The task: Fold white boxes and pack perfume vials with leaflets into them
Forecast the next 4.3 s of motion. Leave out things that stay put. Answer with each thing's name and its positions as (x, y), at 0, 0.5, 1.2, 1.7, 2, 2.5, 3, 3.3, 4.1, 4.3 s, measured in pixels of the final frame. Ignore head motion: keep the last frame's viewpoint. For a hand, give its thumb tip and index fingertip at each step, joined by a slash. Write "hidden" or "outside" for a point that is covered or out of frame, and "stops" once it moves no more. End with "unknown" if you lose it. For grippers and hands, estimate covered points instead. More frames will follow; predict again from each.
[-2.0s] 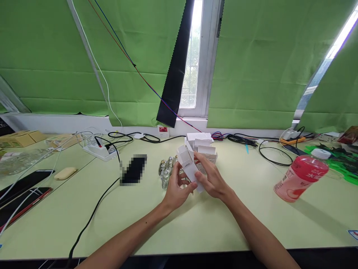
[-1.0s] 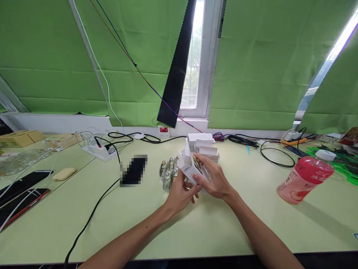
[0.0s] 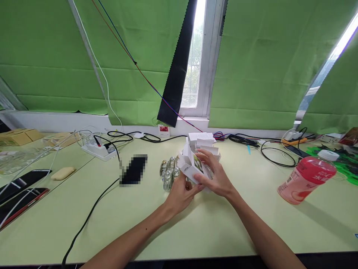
white box with flower picture: (195, 168) (193, 170) (186, 174) (179, 172) (185, 132) (187, 128) (173, 131) (177, 135) (218, 168) (217, 166)
left hand: (205, 182)/(197, 172) (206, 192)/(201, 201) (211, 210)/(201, 217) (214, 215)/(204, 219) (213, 215)/(203, 220) (212, 216)/(203, 219) (212, 215)/(202, 219) (213, 216)/(203, 220) (216, 216)/(206, 221) (217, 216)/(207, 221)
right hand: (193, 176)/(196, 151) (191, 178)/(193, 155) (185, 186)/(185, 164) (179, 186)/(177, 158) (184, 142)/(184, 124) (188, 135)/(186, 122) (172, 141)/(172, 120) (176, 146)/(175, 116) (216, 171)/(222, 144) (212, 168)/(223, 145)

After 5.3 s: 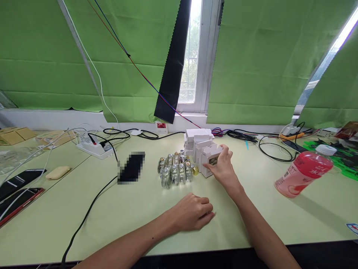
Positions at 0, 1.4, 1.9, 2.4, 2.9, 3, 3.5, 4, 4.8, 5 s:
left hand: (213, 214)/(204, 218) (212, 217)/(203, 220) (212, 216)/(203, 219) (212, 216)/(206, 219) (214, 217)/(205, 220) (214, 215)/(202, 220) (192, 177)/(187, 183) (181, 168)/(180, 165) stops
right hand: (205, 163)/(218, 146) (199, 160)/(224, 143) (207, 156)/(213, 149) (188, 170)/(186, 164) (187, 171)/(187, 161) (186, 171)/(187, 161) (187, 169)/(186, 165) (185, 167)/(185, 164) stops

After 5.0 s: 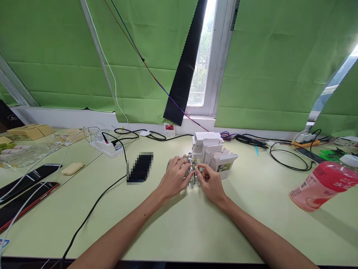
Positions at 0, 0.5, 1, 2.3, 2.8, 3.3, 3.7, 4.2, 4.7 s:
left hand: (193, 171)/(192, 169) (190, 168)/(189, 165) (168, 159)/(170, 155) (170, 158)/(173, 157) (168, 157)/(172, 156) (160, 179)/(164, 177) (165, 180)/(168, 181) stops
right hand: (197, 171)/(196, 169) (196, 173)/(196, 170) (199, 167)/(197, 169) (199, 168)/(193, 168) (200, 168)/(194, 168) (204, 173)/(201, 165) (203, 176)/(200, 167) stops

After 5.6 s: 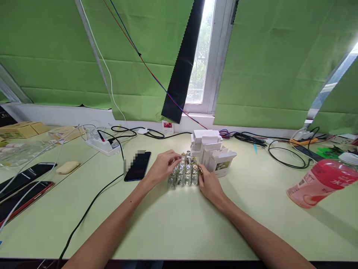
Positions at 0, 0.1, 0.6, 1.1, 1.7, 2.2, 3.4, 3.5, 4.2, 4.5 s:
left hand: (181, 159)/(182, 160) (182, 159)/(183, 160) (177, 152)/(175, 163) (177, 152)/(176, 168) (177, 151)/(181, 161) (178, 153)/(184, 161) (180, 155)/(186, 162) (180, 155)/(186, 163) (179, 154)/(183, 165) (180, 156)/(184, 165)

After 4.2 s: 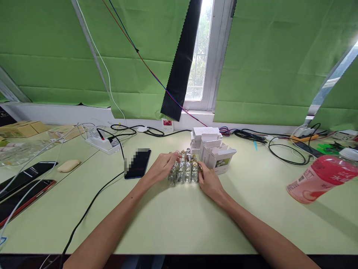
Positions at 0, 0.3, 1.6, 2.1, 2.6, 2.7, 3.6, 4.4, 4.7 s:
bunch of glass perfume vials: (184, 169) (184, 169) (179, 169) (179, 170) (178, 170) (178, 169) (177, 165) (176, 169) (176, 169)
left hand: (179, 152)/(183, 162) (179, 153)/(183, 162) (163, 145)/(168, 158) (164, 146)/(169, 159) (167, 147)/(170, 160) (167, 147)/(171, 161) (164, 146)/(169, 160) (167, 160)/(173, 156) (168, 158)/(173, 156)
right hand: (200, 172)/(195, 163) (200, 172)/(194, 163) (196, 176)/(190, 161) (195, 176)/(189, 162) stops

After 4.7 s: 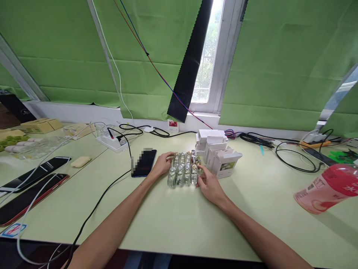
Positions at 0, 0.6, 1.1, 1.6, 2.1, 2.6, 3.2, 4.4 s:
small gold cap: hidden hidden (178, 151) (181, 146) (201, 152) (201, 160) stops
left hand: (174, 159)/(178, 156) (179, 153)/(179, 156) (174, 155)/(179, 154) (183, 147)/(181, 148) (199, 154)/(199, 152) (200, 161)/(199, 157) (175, 145)/(175, 146) (168, 154)/(173, 161)

